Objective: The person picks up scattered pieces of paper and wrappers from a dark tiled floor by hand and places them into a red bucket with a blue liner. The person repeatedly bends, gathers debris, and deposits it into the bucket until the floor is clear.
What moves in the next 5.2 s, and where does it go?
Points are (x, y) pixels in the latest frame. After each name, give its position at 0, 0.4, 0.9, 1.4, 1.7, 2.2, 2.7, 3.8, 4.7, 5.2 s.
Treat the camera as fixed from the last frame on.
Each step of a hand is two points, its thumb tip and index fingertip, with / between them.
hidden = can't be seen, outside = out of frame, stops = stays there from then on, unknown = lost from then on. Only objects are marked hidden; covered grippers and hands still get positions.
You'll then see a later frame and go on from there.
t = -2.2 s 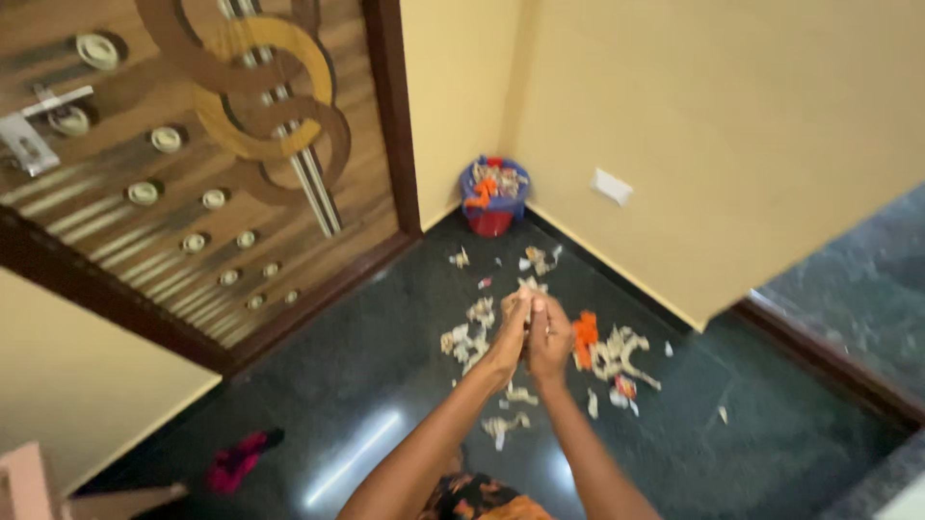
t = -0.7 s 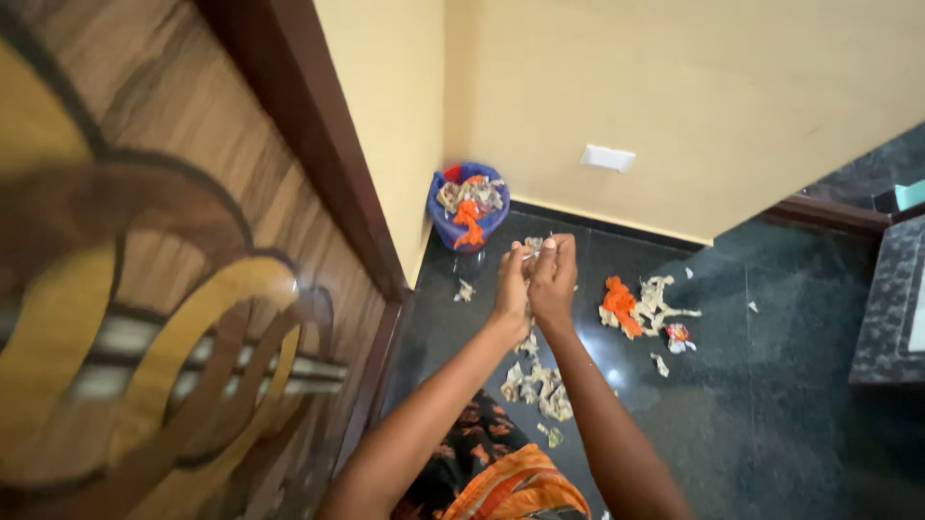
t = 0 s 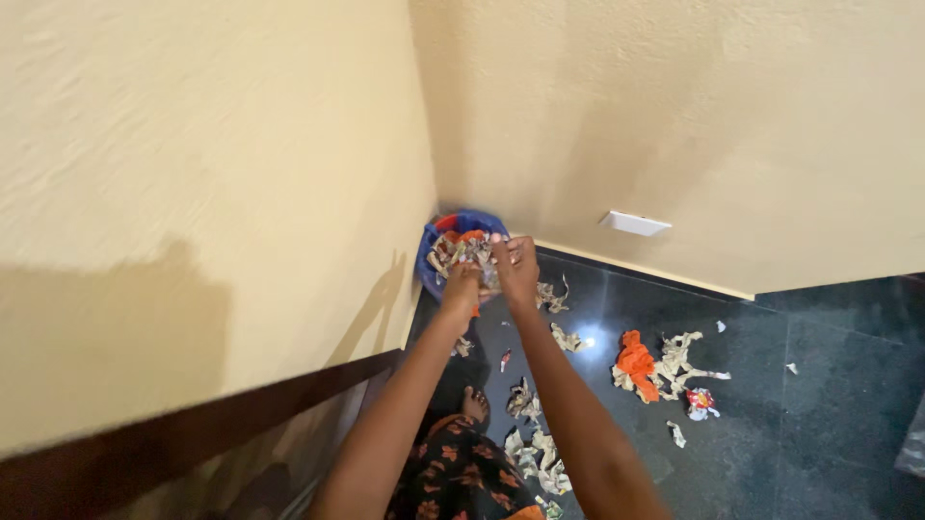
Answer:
left hand: (478, 268)/(480, 269) (459, 255)/(457, 251) (470, 274)/(471, 271) (561, 382)/(561, 375) (597, 476)/(597, 467) outside outside outside (893, 468)/(876, 457) (834, 470)/(821, 464)
right hand: (497, 240)/(507, 250) (498, 215)/(507, 225) (500, 281)/(511, 281) (567, 480)/(577, 476) outside outside outside outside outside (917, 459)/(919, 442)

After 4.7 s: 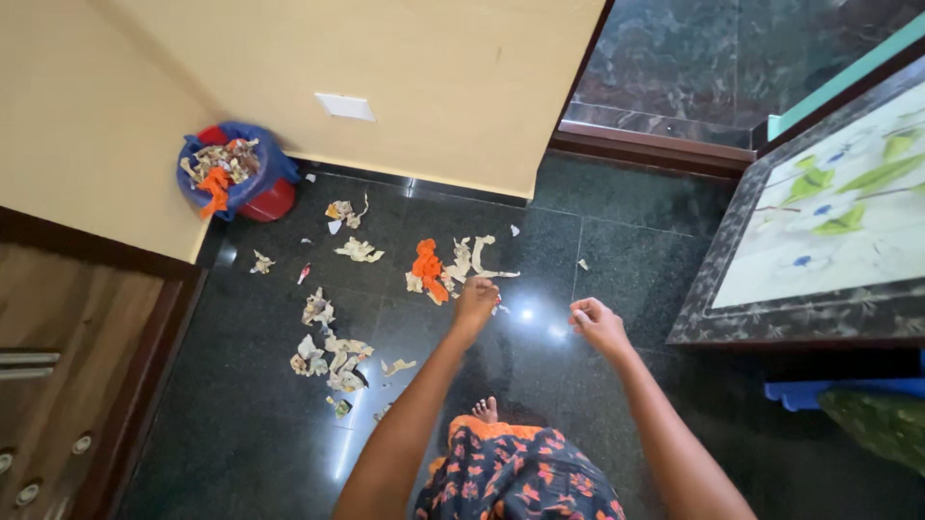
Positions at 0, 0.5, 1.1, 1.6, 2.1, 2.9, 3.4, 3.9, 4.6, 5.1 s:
long crumpled newspaper piece: (393, 408) (393, 408) (393, 408) (393, 408) (393, 408) (393, 408) (394, 407) (395, 406) (332, 293) (313, 225)
small white paper scrap: (386, 484) (386, 484) (386, 484) (386, 484) hidden hidden (394, 471) (399, 461) (318, 319) (285, 241)
left hand: (496, 287)/(490, 282) (489, 312)/(483, 310) (479, 328)/(470, 325) (430, 343)/(419, 343) (406, 367)/(398, 369) (370, 471)/(360, 476) (398, 467)/(389, 477) (403, 465)/(397, 464) (316, 325)/(317, 321) (279, 244)/(278, 240)
right hand: (577, 310)/(575, 306) (542, 287)/(549, 272) (510, 288)/(511, 276) (457, 292)/(456, 284) (423, 311)/(421, 304) (336, 421)/(332, 418) (373, 435)/(362, 434) (404, 407)/(392, 409) (316, 286)/(314, 279) (295, 207)/(294, 195)

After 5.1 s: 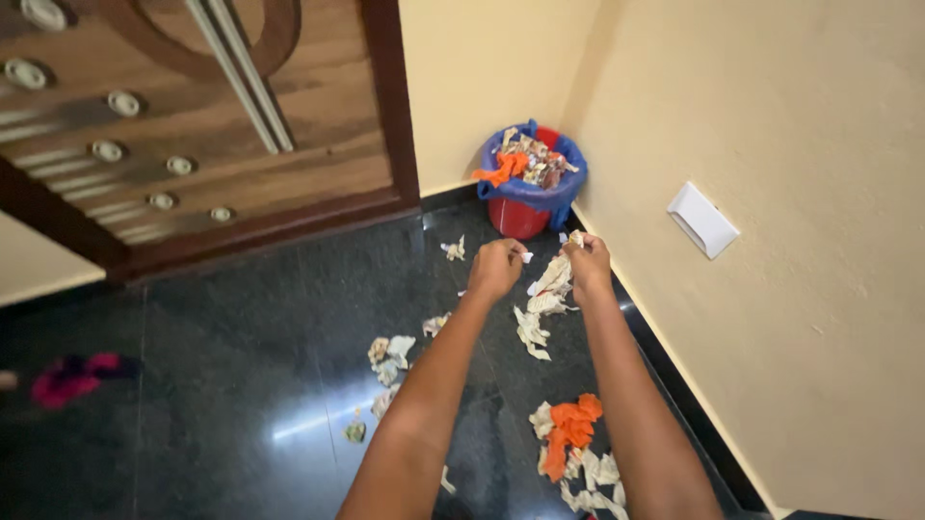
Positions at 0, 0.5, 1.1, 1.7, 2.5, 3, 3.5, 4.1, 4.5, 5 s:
long crumpled newspaper piece: (556, 274) (490, 225) (548, 182) (557, 143) (576, 186) stops
small white paper scrap: (526, 257) (456, 205) (540, 163) hidden hidden hidden hidden hidden hidden hidden
crumpled newspaper wad: (389, 355) (389, 355) (389, 355) (389, 355) (389, 355) (389, 355) (391, 356) (402, 333) (450, 271) (520, 216)
left hand: (518, 254)/(520, 250) (468, 220)/(473, 215) (530, 191)/(530, 182) (517, 200)/(508, 196) (466, 307)/(458, 305) (402, 352)/(396, 345) (389, 375)/(380, 358) (395, 353)/(388, 344) (442, 291)/(442, 286) (505, 236)/(504, 225)
right hand: (564, 244)/(573, 235) (496, 205)/(510, 195) (544, 186)/(549, 179) (551, 151)/(560, 147) (515, 250)/(520, 233) (457, 338)/(452, 323) (402, 365)/(398, 349) (422, 331)/(424, 326) (458, 275)/(463, 271) (514, 230)/(523, 221)

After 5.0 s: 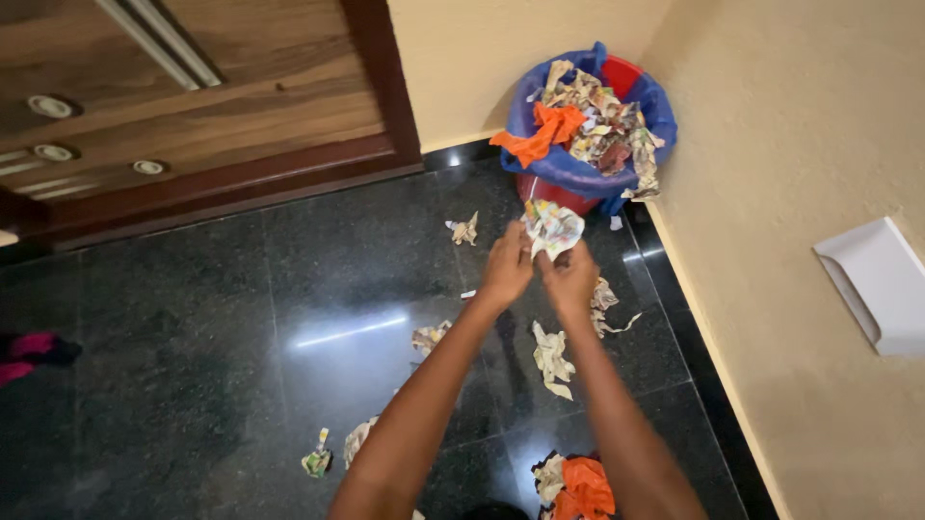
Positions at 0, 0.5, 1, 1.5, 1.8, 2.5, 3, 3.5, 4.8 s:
crumpled newspaper wad: (551, 228) (620, 118) (617, 138) stops
left hand: (526, 247)/(525, 230) (531, 240)/(515, 218) (445, 352)/(430, 338) (389, 381)/(375, 366) (436, 433)/(426, 413) outside outside outside outside
right hand: (539, 248)/(554, 234) (609, 145)/(637, 125) (568, 360)/(585, 347) (498, 389)/(515, 359) (544, 480)/(562, 452) outside outside outside outside

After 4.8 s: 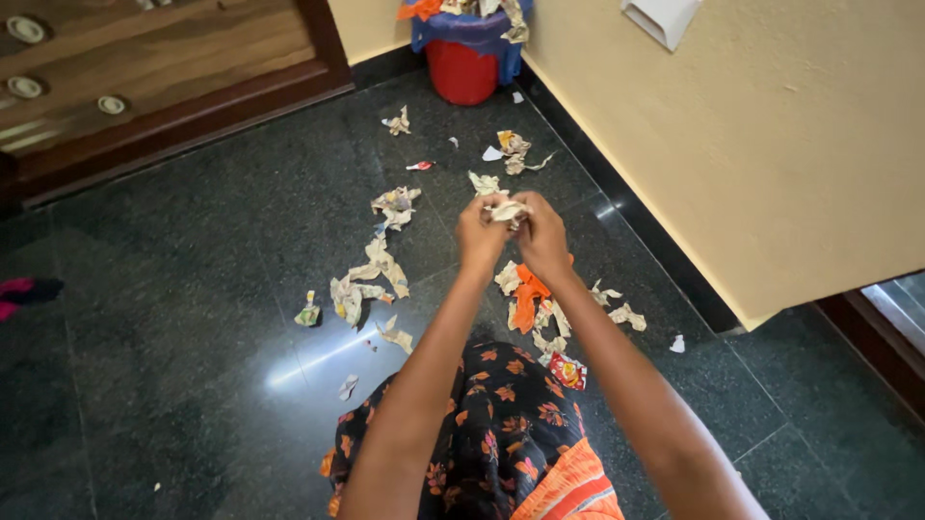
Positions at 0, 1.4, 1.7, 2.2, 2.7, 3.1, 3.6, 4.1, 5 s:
torn newspaper strip: (507, 212) hidden (481, 50) (431, 37) stops
crumpled newspaper piece with yellow print: (350, 298) (350, 298) (350, 298) (350, 298) (350, 298) (365, 294) (388, 307) (409, 225) (629, 231)
left hand: (509, 206)/(507, 197) (432, 190)/(422, 186) (417, 183)/(409, 181) (396, 170)/(386, 166) (367, 264)/(357, 254) (363, 299)/(338, 292) (379, 313)/(374, 309) (411, 221)/(400, 211) (615, 222)/(615, 214)
right hand: (527, 219)/(514, 201) (470, 68)/(471, 92) (476, 7)/(492, 16) (450, 43)/(464, 31) (398, 248)/(397, 238) (405, 304)/(403, 290) (388, 316)/(382, 291) (411, 233)/(406, 212) (637, 230)/(631, 211)

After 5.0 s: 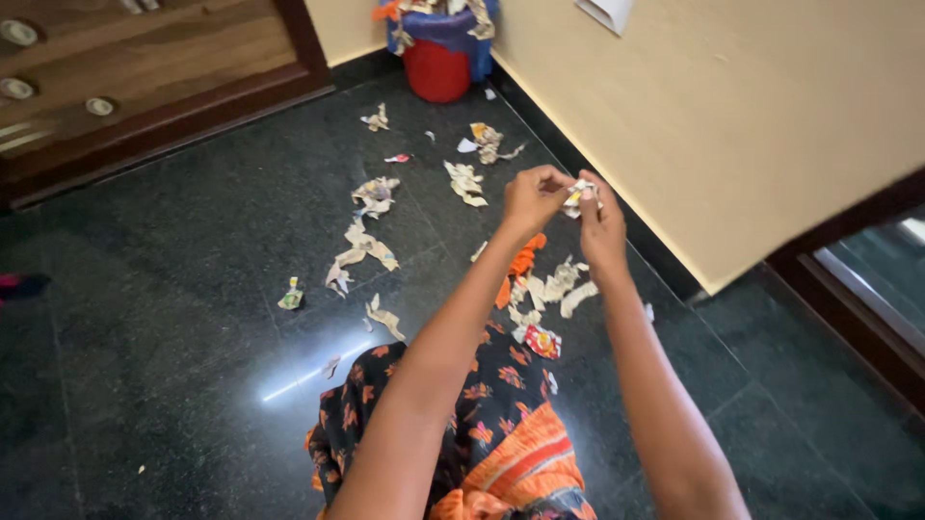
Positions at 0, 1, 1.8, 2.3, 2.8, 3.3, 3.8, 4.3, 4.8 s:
crumpled newspaper piece with yellow print: (581, 196) (544, 203) (444, 105) outside outside (453, 11) (453, 11) hidden hidden
left hand: (567, 189)/(568, 183) (534, 191)/(530, 194) (432, 105)/(428, 101) (391, 181)/(379, 172) (384, 265)/(376, 223) (385, 260)/(373, 215) (363, 249)/(349, 225) (335, 313)/(301, 288) (294, 375)/(260, 357)
right hand: (585, 192)/(580, 176) (534, 209)/(542, 183) (438, 91)/(438, 79) outside outside (437, 21)/(441, 21) (498, 242)/(503, 226) (550, 289)/(558, 275) (518, 283)/(522, 269)

